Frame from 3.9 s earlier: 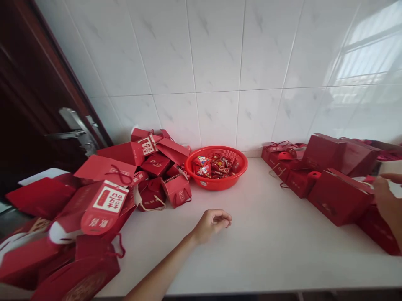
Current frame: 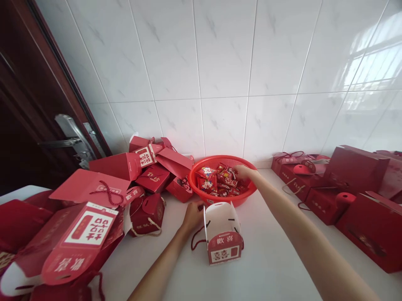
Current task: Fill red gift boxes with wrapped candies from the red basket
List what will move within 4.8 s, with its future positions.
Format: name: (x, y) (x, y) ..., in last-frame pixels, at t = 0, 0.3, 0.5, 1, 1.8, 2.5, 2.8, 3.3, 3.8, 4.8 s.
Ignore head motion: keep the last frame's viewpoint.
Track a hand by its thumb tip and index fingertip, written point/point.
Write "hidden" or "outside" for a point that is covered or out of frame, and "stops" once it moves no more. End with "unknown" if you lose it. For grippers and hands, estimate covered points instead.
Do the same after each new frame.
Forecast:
handful of red wrapped candies: hidden (229, 171) (225, 168) (224, 170) (249, 162) (247, 163) stops
left hand: (208, 210)/(209, 214) (207, 209)/(208, 212) (200, 201)/(202, 204) (225, 171)/(223, 171) (231, 197)/(236, 184) (228, 182)/(231, 180) (236, 194)/(245, 191) (238, 174)/(237, 175) (239, 165)/(237, 166) (226, 190)/(230, 187)
right hand: (237, 178)/(232, 175) (229, 176)/(231, 173) (223, 167)/(227, 170) (224, 169)/(223, 171) (247, 156)/(248, 160) (245, 157)/(246, 160) (245, 158)/(246, 160) (246, 159)/(247, 159) (243, 159)/(244, 159) (241, 165)/(244, 161)

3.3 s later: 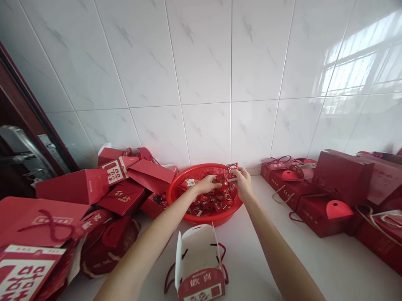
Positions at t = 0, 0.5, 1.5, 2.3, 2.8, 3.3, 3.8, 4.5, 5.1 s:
handful of red wrapped candies: (232, 172) (228, 171) (229, 174) (231, 174) (229, 176) (233, 176) (232, 176) (230, 175) (206, 191)
left hand: (225, 185)/(223, 187) (223, 177)/(222, 177) (212, 205)/(217, 201) (214, 203)/(218, 200) (223, 180)/(219, 175) (221, 213)/(227, 213) (222, 193)/(223, 188) (216, 179)/(221, 172) (199, 202)/(200, 186)
right hand: (231, 170)/(232, 169) (227, 170)/(229, 169) (225, 176)/(229, 171) (227, 174)/(232, 170) (224, 173)/(228, 173) (229, 170)/(233, 170) (230, 170)/(234, 171) (229, 170)/(233, 171) (208, 188)/(211, 184)

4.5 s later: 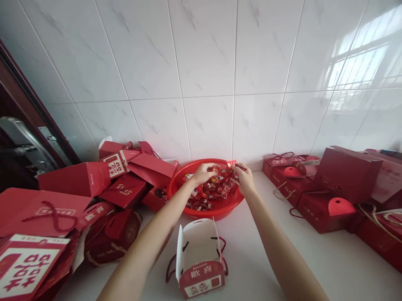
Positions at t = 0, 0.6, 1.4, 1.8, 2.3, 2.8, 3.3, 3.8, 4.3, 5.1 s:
small red gift box with white label and cord handles: (200, 263) (200, 263) (204, 266) (204, 263) (197, 264) (200, 263) (200, 264) (202, 259) (203, 259) (208, 255)
handful of red wrapped candies: (232, 171) (208, 186) (197, 216) (195, 213) (190, 230) (190, 258) (187, 269) (187, 269) hidden hidden
left hand: (217, 174)/(223, 168) (201, 197)/(202, 181) (185, 231)/(192, 228) (183, 240)/(191, 242) (174, 236)/(180, 243) (177, 234)/(194, 233) (181, 236)/(192, 232) (182, 239)/(190, 234) (192, 230)/(201, 221) (199, 235)/(209, 229)
right hand: (231, 166)/(234, 166) (210, 184)/(213, 179) (192, 232)/(185, 237) (182, 218)/(195, 211) (180, 242)/(184, 237) (189, 276)/(192, 283) (194, 275)/outside (198, 287)/(200, 251) (201, 295)/(201, 256) (228, 235)/(223, 235)

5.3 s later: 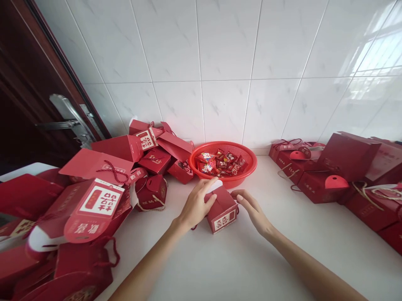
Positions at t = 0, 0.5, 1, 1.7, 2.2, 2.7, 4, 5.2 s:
small red gift box with white label and cord handles: (221, 210) (220, 216) (222, 217) (223, 217) (223, 218) (221, 218) (213, 221) (356, 208)
left hand: (214, 193)/(219, 178) (218, 201)/(221, 200) (217, 207)/(222, 198) (217, 207)/(224, 199) (216, 209)/(225, 200) (212, 198)/(219, 191) (209, 213)/(213, 185) (231, 225)/(238, 228)
right hand: (237, 194)/(230, 197) (231, 199)/(225, 196) (232, 200)/(226, 197) (228, 202)/(230, 201) (228, 203)/(230, 202) (235, 194)/(236, 194) (214, 207)/(221, 195) (364, 180)/(366, 180)

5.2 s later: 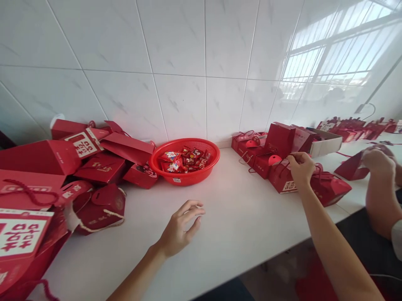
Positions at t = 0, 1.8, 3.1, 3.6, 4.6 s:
dark red gift box with round gold emblem: hidden (93, 287) (188, 211) (182, 202) (181, 206)
left hand: (199, 216)/(206, 216) (92, 275)/(95, 267) (190, 203)/(193, 204) (180, 203)/(188, 190) (159, 192)/(174, 193)
right hand: (289, 156)/(289, 155) (221, 198)/(219, 203) (190, 198)/(184, 194) (189, 205)/(180, 191) (197, 196)/(195, 191)

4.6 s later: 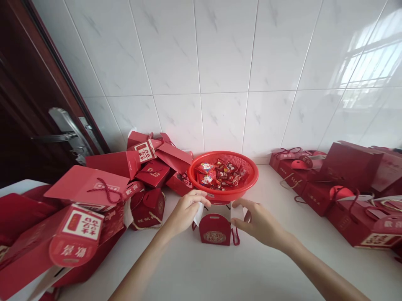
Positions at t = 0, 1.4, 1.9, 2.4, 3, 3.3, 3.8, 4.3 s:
handful of red and gold wrapped candies: hidden hidden (228, 168) (231, 164) (241, 161) stops
few red wrapped candies: hidden hidden hidden (223, 167) (220, 166) (218, 165) (222, 168) (222, 155)
left hand: (197, 205)/(210, 209) (219, 195)/(221, 192) (224, 191)/(229, 185) (224, 176)/(230, 159) (218, 168)/(224, 168) (216, 166)/(222, 166) (219, 176)/(224, 174) (221, 156)/(221, 159)

